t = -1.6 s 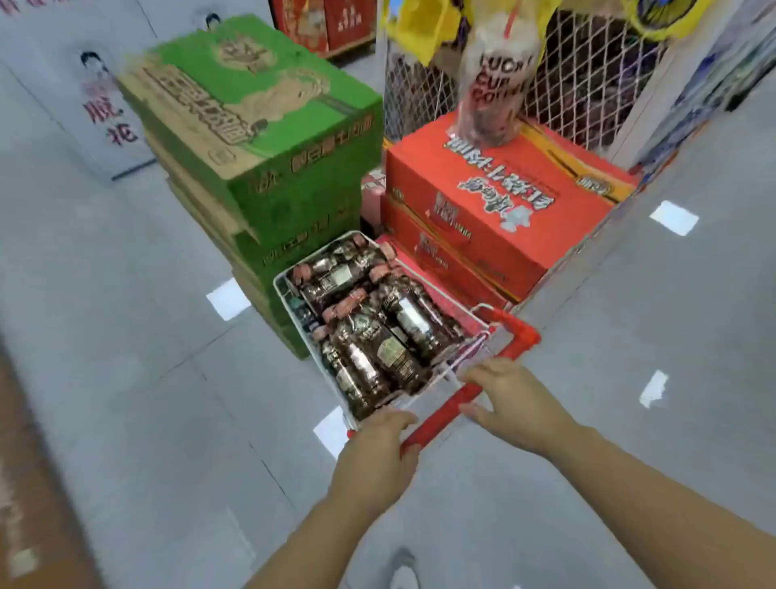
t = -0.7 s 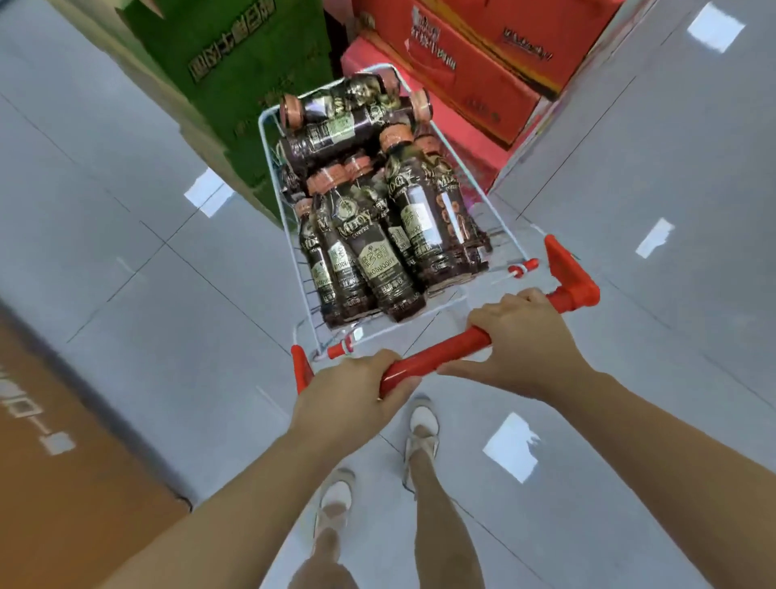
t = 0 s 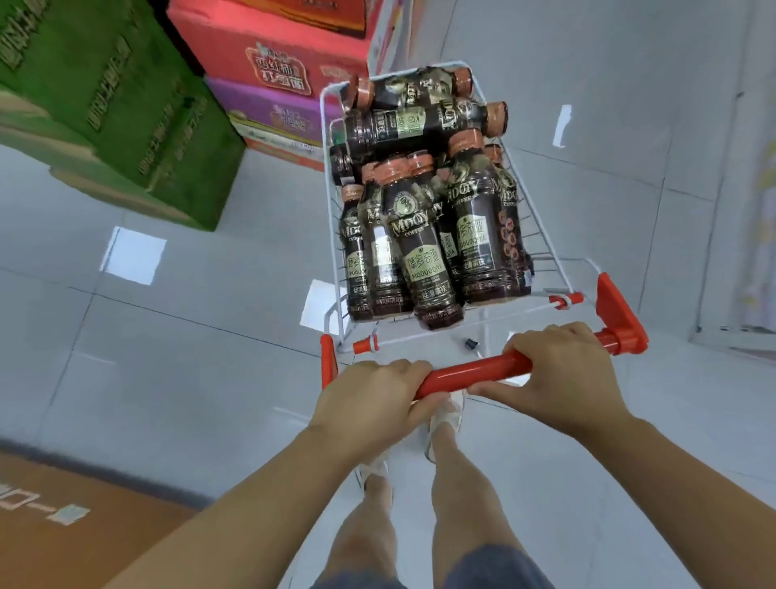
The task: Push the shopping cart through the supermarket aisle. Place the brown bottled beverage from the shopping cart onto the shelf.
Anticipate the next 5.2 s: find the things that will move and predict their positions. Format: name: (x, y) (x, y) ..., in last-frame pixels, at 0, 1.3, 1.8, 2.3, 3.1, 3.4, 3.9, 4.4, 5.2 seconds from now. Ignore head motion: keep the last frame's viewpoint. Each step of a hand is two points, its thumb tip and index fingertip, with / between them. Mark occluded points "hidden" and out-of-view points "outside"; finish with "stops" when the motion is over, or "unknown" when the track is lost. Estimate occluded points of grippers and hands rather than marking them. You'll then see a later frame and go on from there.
white shopping cart with red handle: (443, 231) outside outside outside outside outside outside outside outside
brown coffee bottle: (420, 249) (420, 249) (420, 249) (420, 249) (420, 249) (420, 249) (420, 249) outside outside
brown coffee bottle: (479, 221) (479, 221) (479, 221) (479, 221) (479, 221) (479, 221) (479, 221) outside outside
left hand: (452, 392)/(436, 369) outside/(747, 55) outside outside outside outside outside outside outside
right hand: (465, 382)/(511, 373) outside outside outside outside outside outside outside outside

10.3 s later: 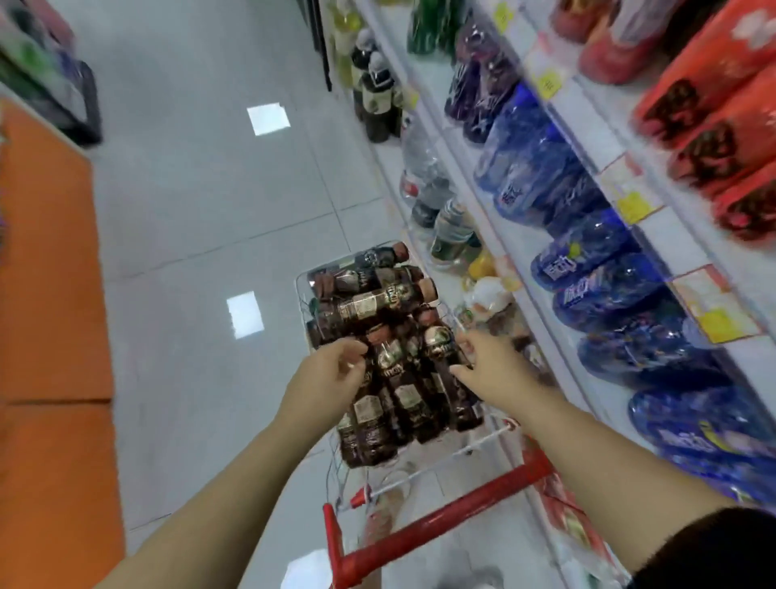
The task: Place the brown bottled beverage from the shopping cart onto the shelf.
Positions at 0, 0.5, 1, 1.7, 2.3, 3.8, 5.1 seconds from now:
brown coffee bottle: (372, 305) (377, 304) (378, 310) (537, 311) hidden hidden hidden
brown coffee bottle: (449, 370) (443, 365) (444, 363) (726, 432) hidden hidden hidden
left hand: (364, 357)/(370, 344) (354, 333)/(347, 306) (372, 324)/(360, 290) (563, 382)/(523, 284) unknown
right hand: (448, 364)/(455, 335) (432, 381)/(454, 351) (434, 380)/(446, 368) (626, 401)/(649, 398) unknown

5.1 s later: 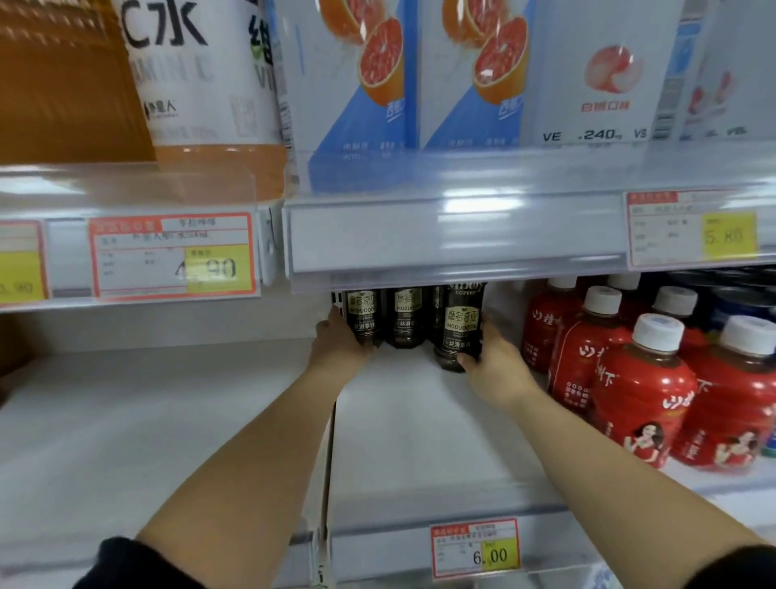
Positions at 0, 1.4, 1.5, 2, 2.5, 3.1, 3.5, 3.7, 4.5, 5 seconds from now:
brown coffee bottle: (363, 311) hidden hidden hidden hidden hidden (238, 361) hidden hidden hidden
brown coffee bottle: outside outside outside outside outside outside (94, 501) (285, 405) (359, 337) (365, 329)
brown coffee bottle: outside outside outside outside outside outside (265, 426) (375, 372) (417, 335) (416, 329)
right hand: (462, 353)/(471, 317) outside outside outside outside outside (155, 477)/(202, 473) (332, 388)/(344, 393) (403, 370)/(423, 348) (409, 390)/(388, 343)

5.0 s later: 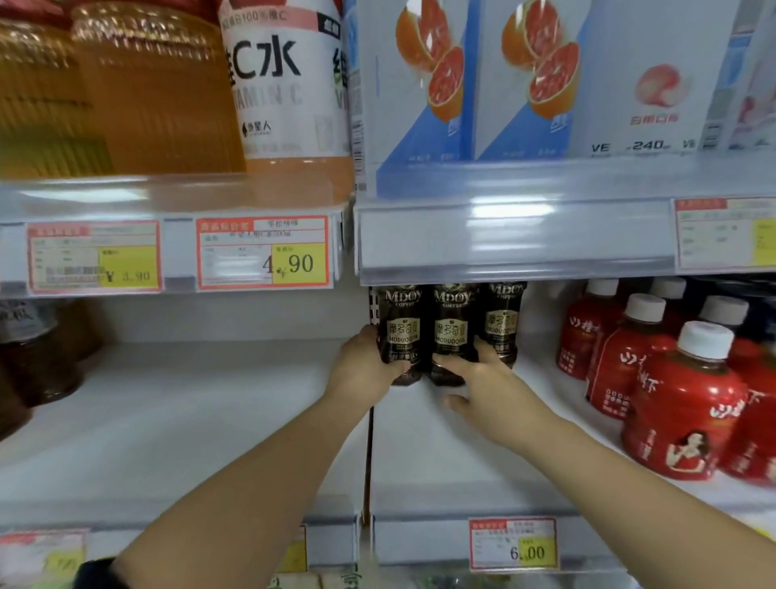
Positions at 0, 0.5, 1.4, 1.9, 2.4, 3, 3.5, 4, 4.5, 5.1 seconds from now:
left hand: (406, 360)/(387, 335) (411, 354)/(398, 330) outside outside outside outside outside outside outside outside
right hand: (446, 389)/(426, 344) (444, 382)/(434, 333) outside outside outside outside outside outside outside outside

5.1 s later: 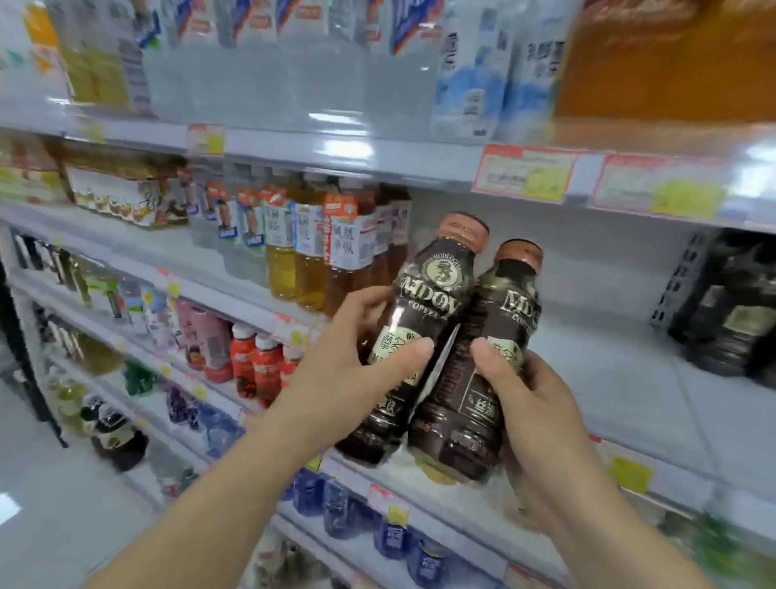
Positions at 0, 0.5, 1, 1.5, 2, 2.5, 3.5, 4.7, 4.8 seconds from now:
brown coffee bottle: (483, 364) outside outside outside outside hidden hidden hidden hidden
brown coffee bottle: (410, 340) outside outside outside outside hidden hidden hidden hidden
left hand: (441, 337)/(405, 284) outside outside (773, 381)/outside outside/(763, 296) (365, 442)/(375, 429) outside outside outside
right hand: (474, 356)/(466, 344) outside outside outside outside (397, 447)/(390, 441) (211, 588)/(213, 568) outside/(181, 582) outside

